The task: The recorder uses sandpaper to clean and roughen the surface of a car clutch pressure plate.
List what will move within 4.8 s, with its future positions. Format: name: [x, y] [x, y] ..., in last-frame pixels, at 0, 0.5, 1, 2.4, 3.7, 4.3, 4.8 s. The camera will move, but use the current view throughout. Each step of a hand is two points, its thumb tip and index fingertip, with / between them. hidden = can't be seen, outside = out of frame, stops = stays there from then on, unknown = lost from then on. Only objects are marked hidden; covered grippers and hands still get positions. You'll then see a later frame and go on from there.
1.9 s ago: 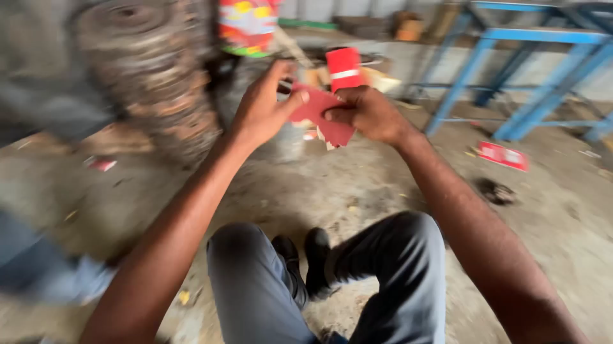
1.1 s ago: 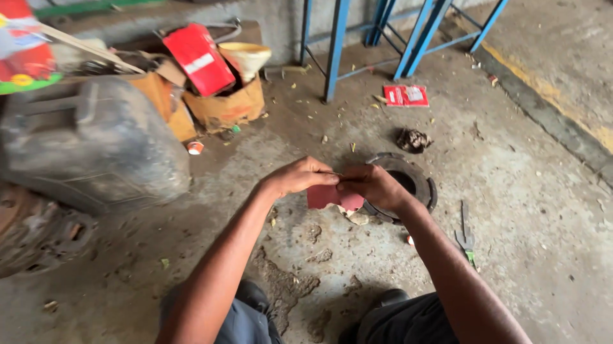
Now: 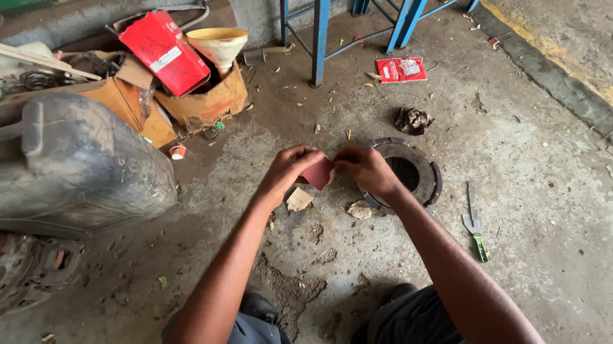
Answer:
folded red sandpaper with beige backing: [317, 172] [322, 157] [312, 160] [336, 161] [351, 159] [407, 143] [400, 154]
round dark metal clutch pressure plate: [399, 176] [399, 176] [399, 176] [399, 176] [399, 176] [399, 176] [386, 182]
left hand: [319, 154]/[320, 161] [327, 149]/[329, 151] [316, 152]/[318, 153] [320, 159]/[322, 162] [327, 163]/[326, 164] [348, 199]/[348, 186] [365, 201]/[364, 193]
right hand: [338, 166]/[335, 161] [344, 151]/[340, 151] [385, 136]/[379, 134] [351, 158]/[349, 155] [361, 155]/[358, 155] [420, 145]/[417, 137] [419, 175]/[410, 171]

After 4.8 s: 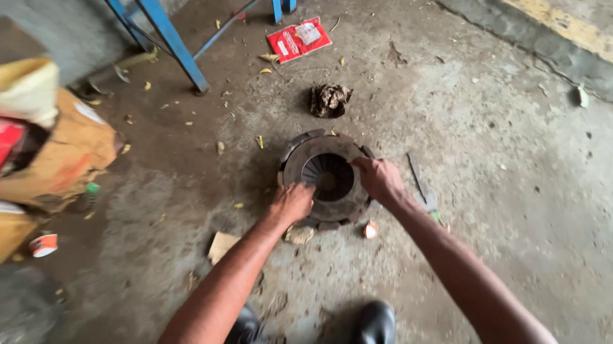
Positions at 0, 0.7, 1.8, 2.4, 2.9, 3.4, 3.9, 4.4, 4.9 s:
folded red sandpaper with beige backing: [334, 148] [336, 150] [331, 140] [335, 157] [331, 169] [331, 166] [361, 165] [397, 205] [445, 257]
torn beige sandpaper piece: [223, 247] [223, 247] [223, 247] [223, 247] [223, 247] [239, 176] [347, 131] [373, 165] [373, 165]
round dark metal clutch pressure plate: [328, 179] [325, 181] [324, 181] [322, 188] [316, 204] [315, 198] [343, 195] [379, 219] [381, 240]
left hand: [311, 201]/[308, 192] [308, 153]/[302, 135] [301, 162]/[295, 152] [311, 169]/[310, 149] [218, 226]/[211, 222] [231, 190]/[231, 186] [336, 134]/[332, 135] [405, 196]/[409, 182] [394, 221]/[409, 196]
right hand: [360, 164]/[350, 160] [335, 163]/[329, 150] [339, 144]/[330, 139] [340, 165]/[332, 161] [335, 178]/[329, 173] [333, 174]/[327, 170] [362, 175]/[355, 169] [411, 197]/[410, 193] [446, 257]/[444, 258]

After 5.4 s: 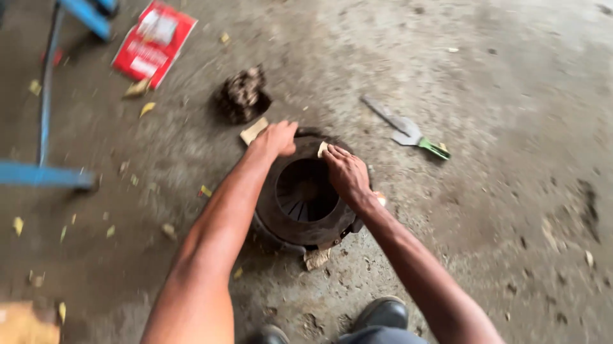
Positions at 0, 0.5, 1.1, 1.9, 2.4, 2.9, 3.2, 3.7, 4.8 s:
folded red sandpaper with beige backing: [326, 150] [286, 164] [283, 171] [285, 158] [309, 141] [271, 181] [266, 193] [310, 137] [299, 148]
round dark metal clutch pressure plate: [307, 191] [314, 195] [322, 198] [321, 197] [322, 192] [320, 192] [321, 192] [324, 186] [321, 185]
left hand: [291, 144]/[292, 129] [281, 141]/[287, 134] [271, 142]/[284, 137] [274, 147]/[284, 140] [265, 149]/[274, 144] [261, 151]/[268, 146] [259, 153]/[269, 147] [260, 154]/[264, 150] [256, 152]/[262, 148]
right hand: [333, 163]/[324, 153] [298, 178]/[278, 160] [304, 175]/[281, 164] [299, 176]/[279, 164] [321, 151]/[303, 144] [289, 193]/[267, 193] [280, 207]/[260, 208] [301, 157]/[296, 160] [306, 164]/[293, 159]

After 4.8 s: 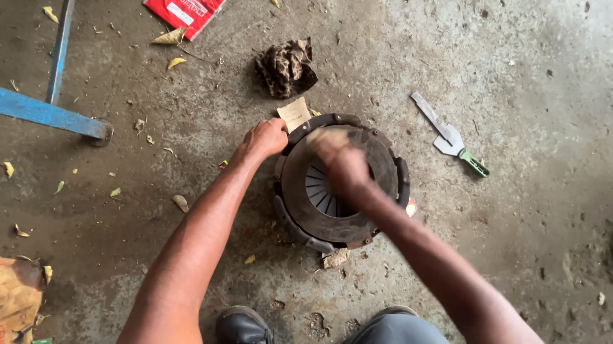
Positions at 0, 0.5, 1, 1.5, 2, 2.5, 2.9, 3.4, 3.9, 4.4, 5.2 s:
folded red sandpaper with beige backing: [326, 140] [306, 154] [315, 145] [315, 143] [322, 134] [314, 154] [337, 129] [328, 141] [314, 155] [326, 134] [301, 148]
left hand: [280, 134]/[286, 131] [288, 132]/[294, 129] [287, 131]/[294, 128] [283, 131]/[287, 137] [284, 131]/[289, 129] [271, 148]/[272, 149] [292, 130]/[299, 126] [306, 125]/[296, 126] [298, 132]/[287, 130] [295, 125]/[290, 132] [294, 126]/[291, 129]
right hand: [329, 158]/[317, 150] [321, 174]/[301, 158] [319, 182]/[303, 152] [326, 170]/[303, 142] [325, 173]/[307, 141] [325, 179]/[306, 156] [335, 163]/[321, 135] [328, 178]/[318, 142] [329, 180]/[309, 152] [320, 166]/[314, 129] [320, 177]/[301, 159]

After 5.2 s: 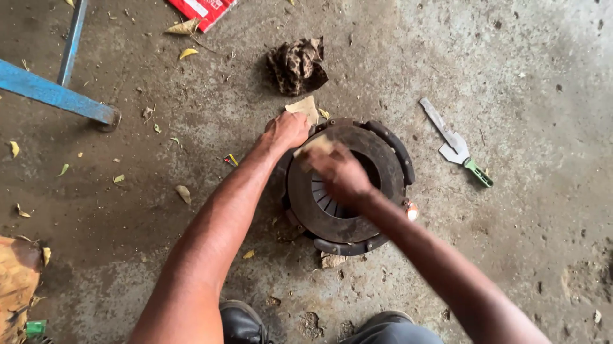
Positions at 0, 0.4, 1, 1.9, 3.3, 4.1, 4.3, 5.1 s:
folded red sandpaper with beige backing: [313, 146] [332, 132] [310, 152] [363, 127] [354, 136] [368, 126] [314, 160] [355, 133]
left hand: [308, 124]/[304, 126] [310, 123]/[303, 126] [309, 125]/[301, 128] [301, 130]/[298, 129] [302, 128]/[304, 123] [293, 139]/[292, 147] [295, 132]/[292, 131] [303, 125]/[309, 123]
right hand: [331, 176]/[313, 158] [336, 162]/[319, 141] [330, 175]/[308, 157] [355, 162]/[348, 127] [343, 163]/[343, 132] [346, 162]/[355, 120] [309, 194]/[302, 165] [355, 159]/[343, 132]

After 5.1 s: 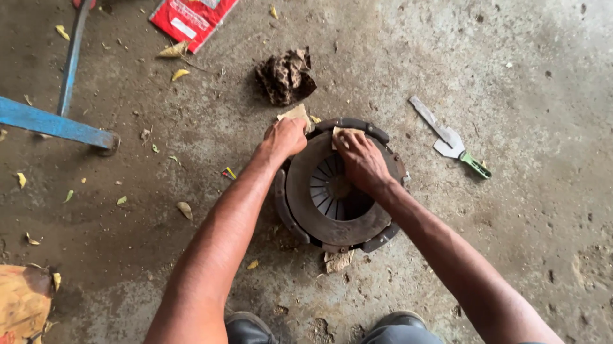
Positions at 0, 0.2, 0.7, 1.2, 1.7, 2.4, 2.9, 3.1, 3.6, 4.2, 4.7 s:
folded red sandpaper with beige backing: [347, 137] [347, 139] [340, 137] [334, 138] [312, 149] [326, 149] [310, 165] [354, 140] [357, 142] [320, 158] [334, 136]
round dark metal clutch pressure plate: [341, 185] [340, 189] [341, 190] [345, 189] [347, 187] [345, 183] [341, 187] [340, 185] [353, 187] [347, 188] [343, 187]
left hand: [297, 133]/[302, 131] [293, 135]/[301, 132] [294, 137]/[303, 136] [294, 136]/[300, 139] [294, 137]/[298, 136] [308, 131]/[318, 118] [309, 130]/[314, 122] [307, 130]/[310, 125] [304, 131]/[300, 127] [306, 132]/[305, 130] [300, 131]/[303, 128]
right hand: [349, 162]/[336, 136] [355, 153]/[338, 141] [340, 149]/[323, 142] [340, 151]/[323, 142] [319, 162]/[298, 151] [336, 167]/[314, 153] [326, 175]/[305, 163] [356, 157]/[339, 143] [354, 151]/[338, 136] [331, 176]/[310, 164] [339, 164]/[327, 134]

